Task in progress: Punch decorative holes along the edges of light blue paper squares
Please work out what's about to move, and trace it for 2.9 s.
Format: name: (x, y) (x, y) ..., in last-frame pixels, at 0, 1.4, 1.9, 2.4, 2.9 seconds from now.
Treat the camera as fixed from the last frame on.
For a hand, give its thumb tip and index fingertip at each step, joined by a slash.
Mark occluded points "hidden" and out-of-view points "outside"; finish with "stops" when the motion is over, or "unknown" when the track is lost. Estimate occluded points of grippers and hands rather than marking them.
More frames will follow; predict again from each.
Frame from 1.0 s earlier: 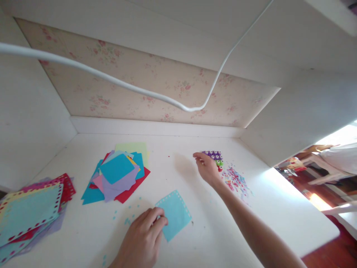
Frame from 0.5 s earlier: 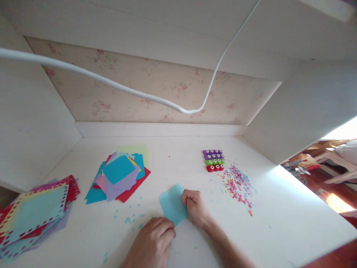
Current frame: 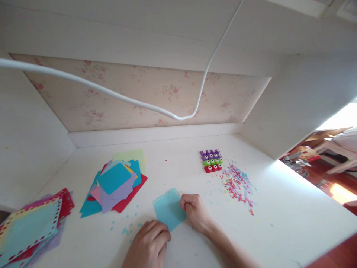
set of purple, green and red mini punches: (211, 160) (211, 160) (211, 160) (208, 158) (185, 151)
red mini craft punch: (214, 168) (214, 168) (214, 168) (213, 168) (189, 160)
left hand: (161, 237)/(170, 244) (166, 234)/(175, 239) (212, 182)/(198, 164) (213, 167)/(201, 154) (190, 159)/(181, 148)
right hand: (187, 209)/(185, 212) (190, 204)/(184, 207) (225, 149)/(223, 147) (217, 146)/(212, 148) (193, 141)/(190, 143)

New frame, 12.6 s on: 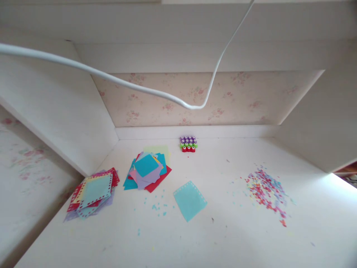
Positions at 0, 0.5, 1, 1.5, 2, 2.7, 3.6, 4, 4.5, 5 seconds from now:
light blue paper square: (190, 200) (190, 200) (190, 200) (189, 189) (187, 188) (189, 191) (190, 198) (187, 198) (188, 199) (190, 200)
red mini craft punch: (193, 150) (193, 150) (193, 150) (193, 150) (194, 152) (205, 178) (204, 179) (201, 181) stops

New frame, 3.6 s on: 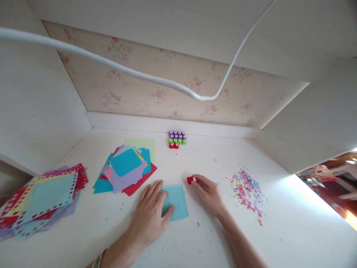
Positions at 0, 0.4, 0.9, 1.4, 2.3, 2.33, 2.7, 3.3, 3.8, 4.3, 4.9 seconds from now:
red mini craft punch: (191, 179) (189, 183) (187, 184) stops
left hand: (169, 204)/(168, 195) (169, 205)/(169, 187) (168, 201)/(174, 196) (169, 198)/(171, 194) (168, 196)/(170, 192) stops
right hand: (193, 182)/(191, 177) (191, 184)/(187, 180) (190, 186)/(186, 182) stops

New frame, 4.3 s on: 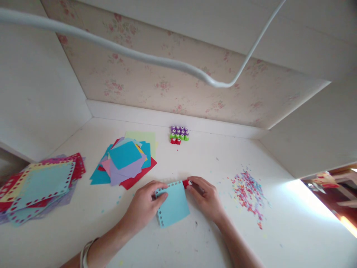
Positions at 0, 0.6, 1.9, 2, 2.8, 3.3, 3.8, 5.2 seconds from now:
light blue paper square: (173, 203) (172, 204) (175, 206) (175, 206) (178, 205) (178, 204) (179, 205) (170, 196)
red mini craft punch: (187, 183) (187, 183) (183, 187) (183, 187) (181, 187) (180, 187) (182, 187) (193, 179)
left hand: (166, 193)/(168, 189) (165, 192)/(168, 188) (168, 197)/(171, 190) (169, 198)/(171, 189) (177, 221)/(178, 206) (178, 220)/(178, 206) (177, 219)/(178, 207) (162, 201)/(169, 200)
right hand: (190, 186)/(186, 181) (189, 187)/(186, 181) (186, 190)/(183, 183) (186, 191)/(182, 183) (187, 190)/(181, 186) (184, 187)/(178, 189) (188, 187)/(182, 185) (194, 181)/(191, 176)

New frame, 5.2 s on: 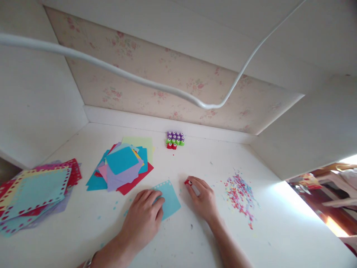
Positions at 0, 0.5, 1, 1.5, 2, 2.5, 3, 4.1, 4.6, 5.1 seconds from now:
light blue paper square: (167, 199) (168, 199) (168, 201) (169, 201) (168, 202) (166, 202) (166, 210) stops
red mini craft punch: (188, 182) (216, 174) (213, 176) stops
red mini craft punch: (174, 147) (174, 147) (174, 147) (174, 147) (174, 147) (178, 163) (186, 193) (183, 194) (181, 195) (180, 196)
left hand: (159, 205)/(166, 204) (160, 204)/(166, 203) (160, 205)/(167, 204) (159, 205)/(168, 204) (160, 202)/(166, 196) (158, 199)/(159, 184) (160, 196)/(162, 194) (163, 197)/(164, 192) (163, 197)/(164, 193) (165, 202)/(166, 192)
right hand: (190, 184)/(187, 180) (218, 177)/(215, 172) (216, 175)/(214, 182) (205, 179)/(203, 173) (179, 151)/(176, 146) (178, 161)/(175, 161) (187, 191)/(185, 188) (185, 193)/(182, 191) (183, 195)/(180, 192) (183, 192)/(180, 192)

